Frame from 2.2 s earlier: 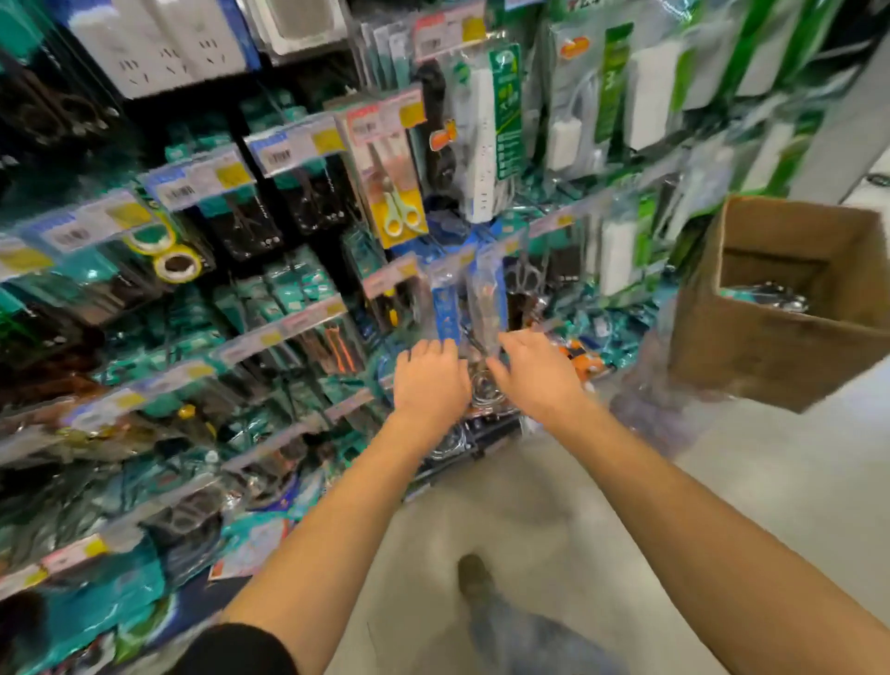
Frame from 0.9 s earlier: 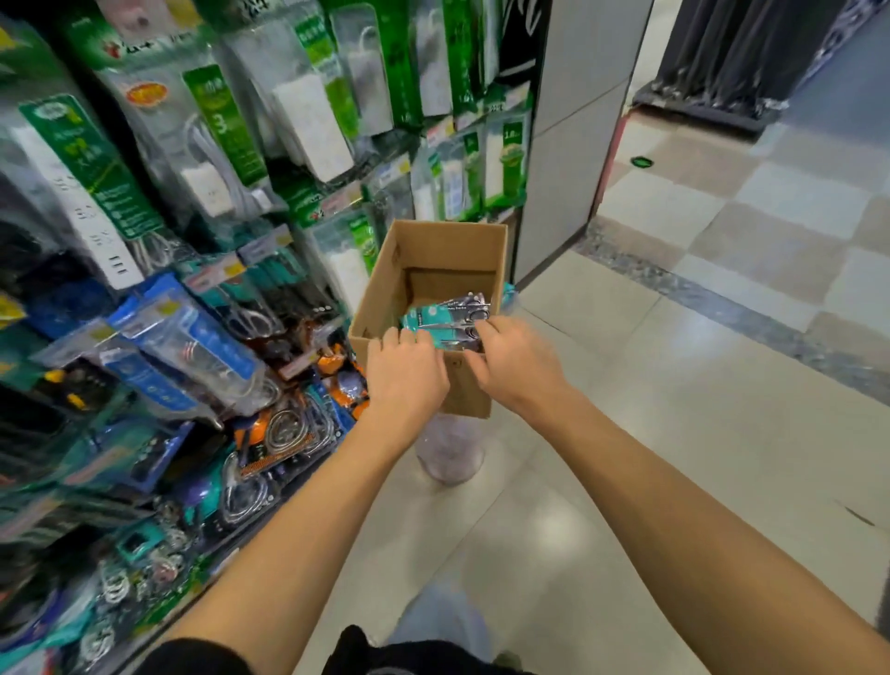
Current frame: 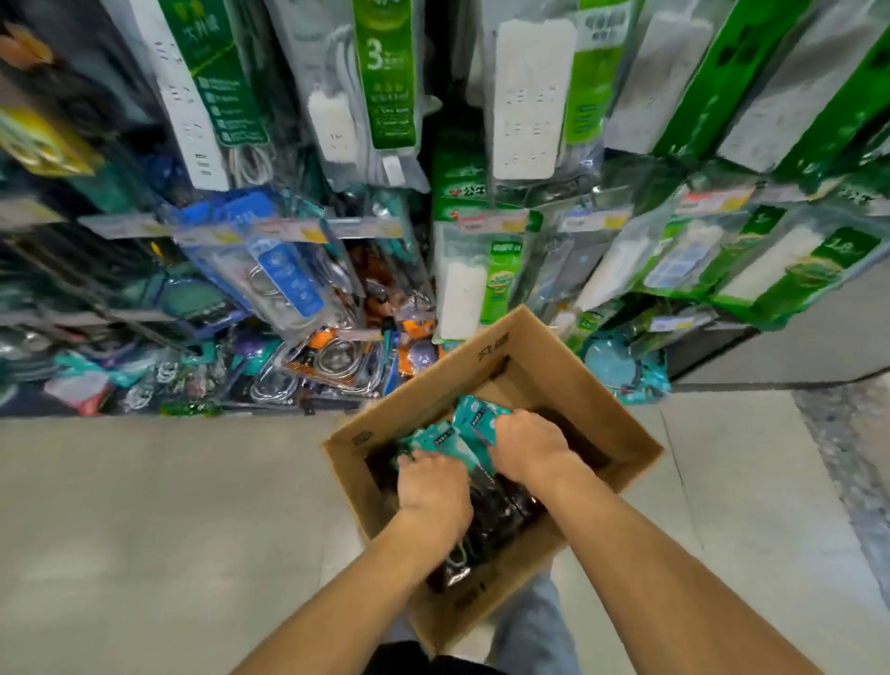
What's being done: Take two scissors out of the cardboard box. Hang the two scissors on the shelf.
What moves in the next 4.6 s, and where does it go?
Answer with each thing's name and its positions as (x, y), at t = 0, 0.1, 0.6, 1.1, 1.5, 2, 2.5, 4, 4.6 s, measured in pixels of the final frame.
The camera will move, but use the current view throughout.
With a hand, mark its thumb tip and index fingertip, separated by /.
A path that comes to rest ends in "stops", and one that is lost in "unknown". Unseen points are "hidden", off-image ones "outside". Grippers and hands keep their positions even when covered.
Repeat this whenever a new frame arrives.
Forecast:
scissors in teal and black pack: hidden hidden (464, 476) (463, 482) (456, 474) (312, 506) outside outside outside
scissors in teal and black pack: (494, 452) (497, 448) (515, 442) (517, 448) (527, 435) (399, 479) outside outside outside
left hand: (446, 483)/(437, 455) (440, 486)/(429, 456) (468, 492)/(447, 484) (476, 486)/(461, 485) (443, 483)/(436, 487) (308, 536)/(316, 523) outside outside outside
right hand: (491, 442)/(502, 424) (491, 439)/(497, 422) (503, 442)/(502, 418) (511, 444)/(509, 432) (504, 425)/(517, 430) (413, 439)/(411, 437) (91, 573)/(90, 584) outside outside

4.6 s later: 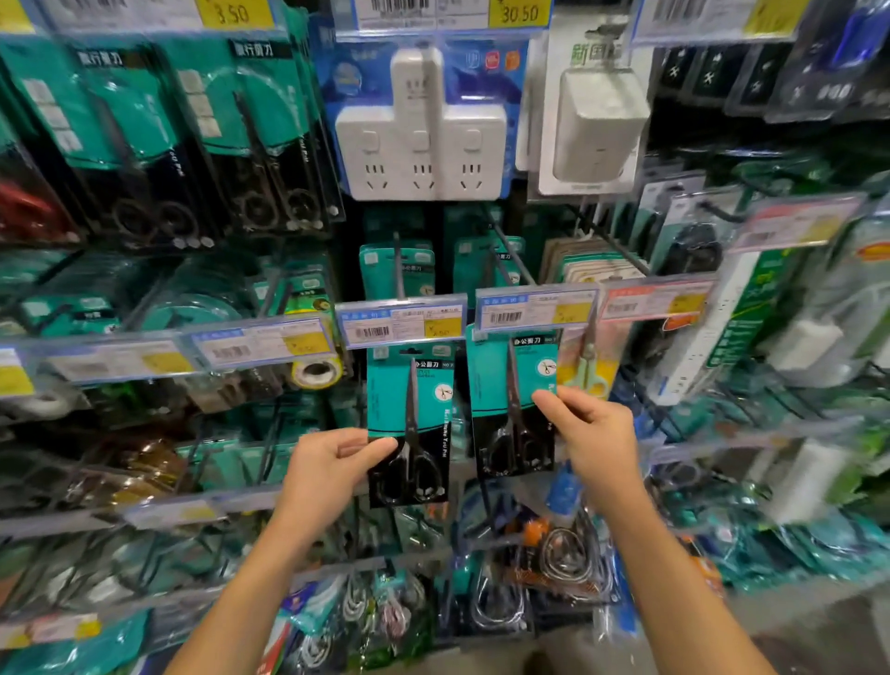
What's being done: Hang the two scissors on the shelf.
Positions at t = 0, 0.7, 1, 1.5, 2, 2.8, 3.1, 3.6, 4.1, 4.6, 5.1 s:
scissors in teal and black pack: (410, 425) (409, 416) (417, 411) (412, 400) (404, 393) (406, 415) (407, 401) (400, 384) (407, 381) (396, 383) (400, 387)
scissors in teal and black pack: (513, 401) (521, 380) (509, 361) (495, 331) (487, 304) (491, 297) stops
left hand: (392, 445)/(392, 450) (390, 430)/(387, 429) (399, 424)/(403, 422) (389, 405)/(387, 406) (386, 402)/(379, 415) (392, 440)/(393, 432) (397, 423)/(400, 409) (392, 407)/(394, 389) (396, 406)/(402, 392) (383, 405)/(392, 396) (383, 402)/(399, 399)
right hand: (537, 394)/(533, 388) (541, 366)/(543, 359) (529, 353)/(532, 369) (516, 317)/(519, 325) (503, 306)/(507, 341) (420, 449)/(415, 431) (422, 432)/(414, 410) (420, 404)/(410, 391) (429, 403)/(420, 392) (421, 407)/(407, 398) (426, 402)/(415, 401)

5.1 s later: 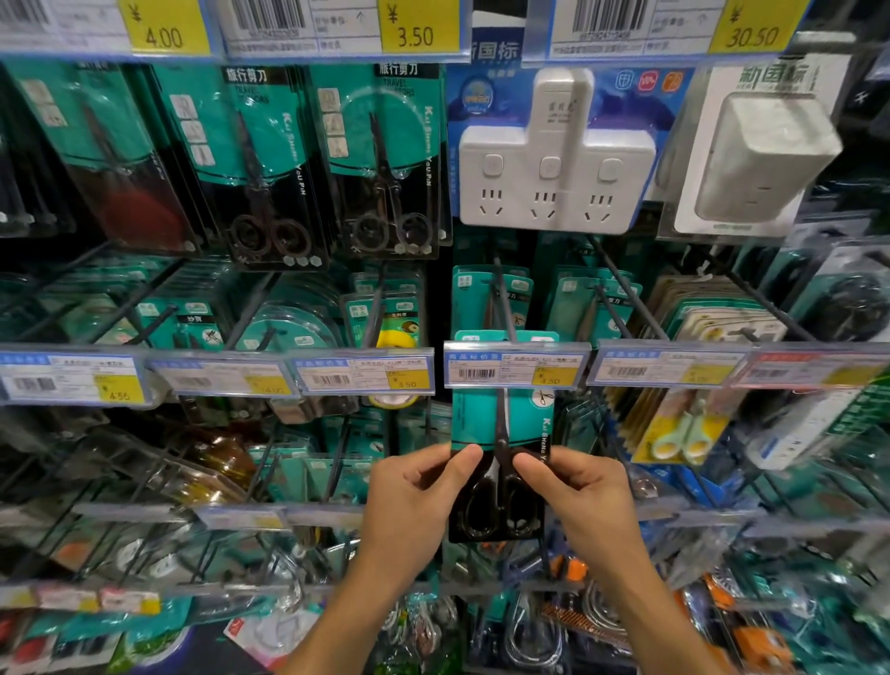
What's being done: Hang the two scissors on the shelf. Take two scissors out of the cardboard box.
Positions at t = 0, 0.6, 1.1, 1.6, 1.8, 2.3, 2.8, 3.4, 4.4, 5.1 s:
scissors in teal and black pack: (501, 436) (494, 387) (492, 347) (484, 343) stops
left hand: (475, 445)/(491, 443) (476, 388)/(471, 405) (475, 355)/(473, 373) (468, 375)/(447, 368) (487, 418)/(461, 398) (694, 572)/(683, 505) outside outside outside outside
right hand: (521, 451)/(506, 445) (509, 403)/(505, 410) (503, 364)/(517, 395) (508, 375)/(520, 383) (515, 407)/(537, 396) (718, 590)/(754, 564) outside unknown

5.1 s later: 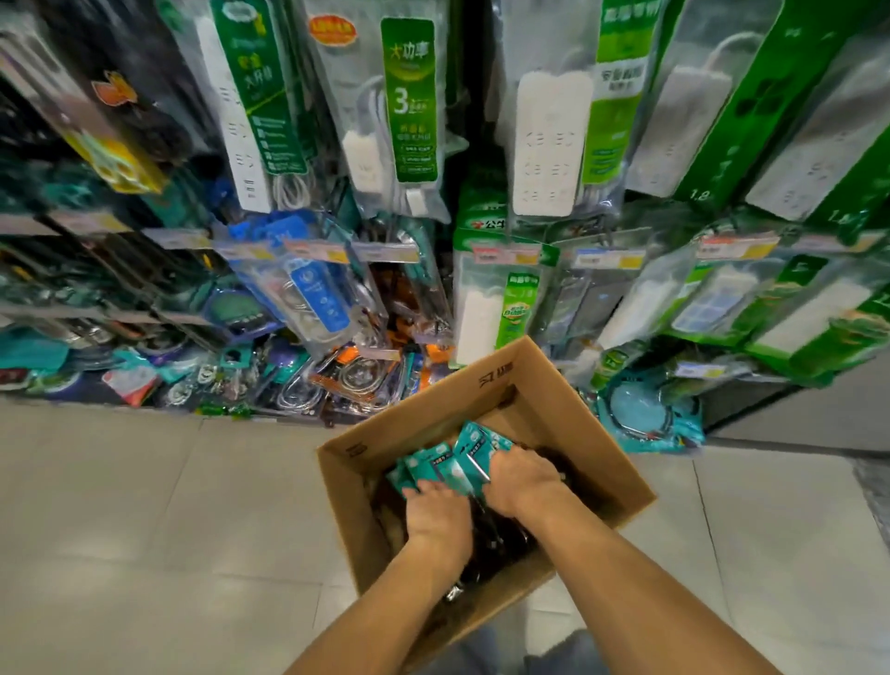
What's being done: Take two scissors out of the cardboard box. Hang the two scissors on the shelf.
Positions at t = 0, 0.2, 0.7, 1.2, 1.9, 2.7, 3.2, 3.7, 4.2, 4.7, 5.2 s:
scissors in teal and black pack: (456, 494) (453, 501) (460, 504) (458, 493) (375, 497) outside outside outside outside outside outside
scissors in teal and black pack: (498, 476) (500, 472) (507, 468) (509, 470) (446, 455) outside outside outside outside outside outside
left hand: (447, 504)/(440, 474) (438, 515)/(434, 500) (456, 505)/(446, 510) (446, 502)/(432, 501) (365, 518)/(363, 508) outside outside outside outside outside outside
right hand: (488, 479)/(497, 456) (495, 481)/(495, 465) (518, 464)/(505, 459) (505, 467)/(504, 462) (456, 444)/(452, 442) outside outside outside outside outside outside

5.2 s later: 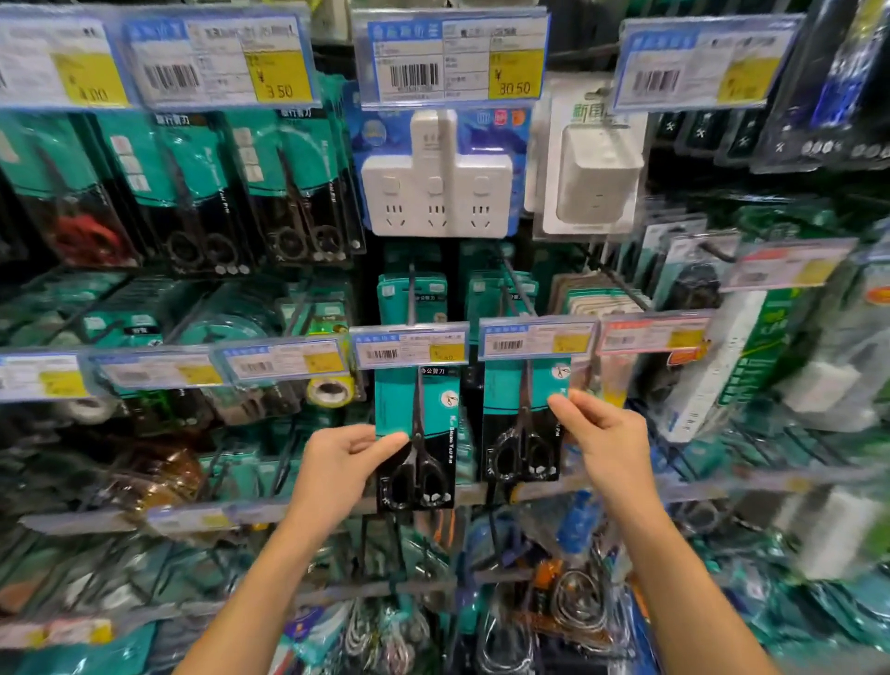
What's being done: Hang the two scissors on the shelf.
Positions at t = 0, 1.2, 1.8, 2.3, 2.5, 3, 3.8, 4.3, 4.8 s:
scissors in teal and black pack: (417, 430) (408, 442) (411, 445) (415, 440) (417, 435) (412, 440) (419, 453) (413, 418) (413, 399)
scissors in teal and black pack: (524, 404) (529, 411) (511, 377) (499, 360) (498, 347) (502, 332) stops
left hand: (404, 436)/(382, 470) (393, 446)/(397, 442) (397, 448)/(400, 458) (402, 434)/(387, 465) (404, 429)/(366, 461) (401, 439)/(396, 448) (409, 465)/(412, 469) (401, 423)/(406, 434) (400, 414)/(403, 411)
right hand: (549, 401)/(555, 387) (557, 400)/(558, 388) (536, 367)/(543, 366) (524, 354)/(530, 354) (519, 348)/(527, 346) (514, 378)/(528, 372) (438, 471)/(434, 454) (435, 425)/(426, 413) (429, 409)/(425, 395)

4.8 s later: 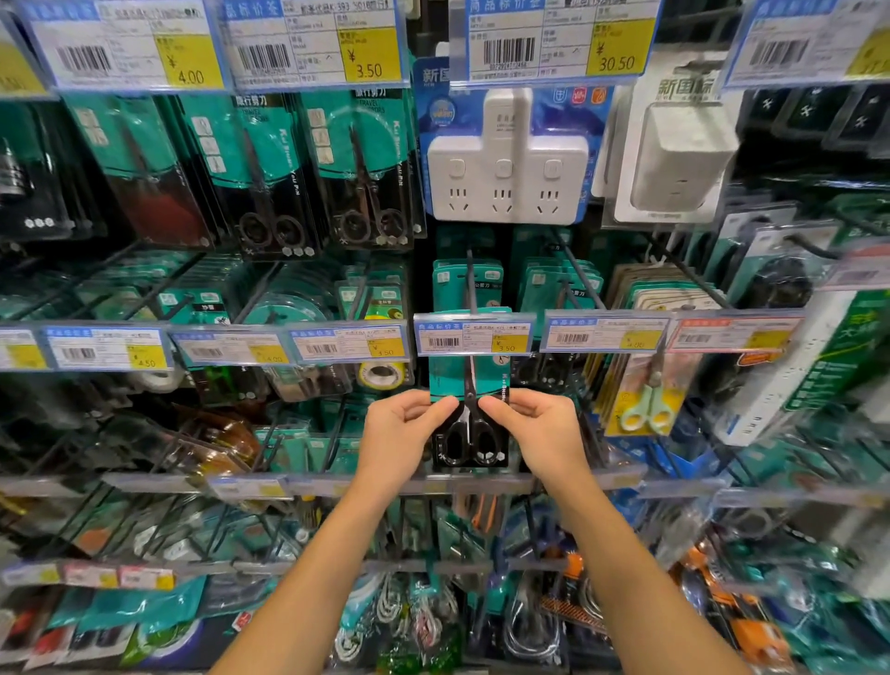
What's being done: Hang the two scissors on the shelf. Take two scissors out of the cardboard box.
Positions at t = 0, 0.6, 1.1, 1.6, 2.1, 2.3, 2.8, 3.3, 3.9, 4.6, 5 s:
scissors in teal and black pack: (470, 388) (469, 350) (469, 340) (465, 327) (465, 327) (465, 327) hidden hidden hidden hidden hidden
left hand: (452, 401)/(454, 398) (449, 365)/(441, 361) (450, 352)/(436, 349) (468, 422)/(453, 391) (628, 540)/(610, 485) (835, 635)/(802, 561) outside outside outside outside outside
right hand: (482, 399)/(479, 384) (478, 358)/(495, 384) (477, 346)/(493, 372) (496, 407)/(525, 387) (646, 546)/(684, 508) outside outside outside outside outside outside

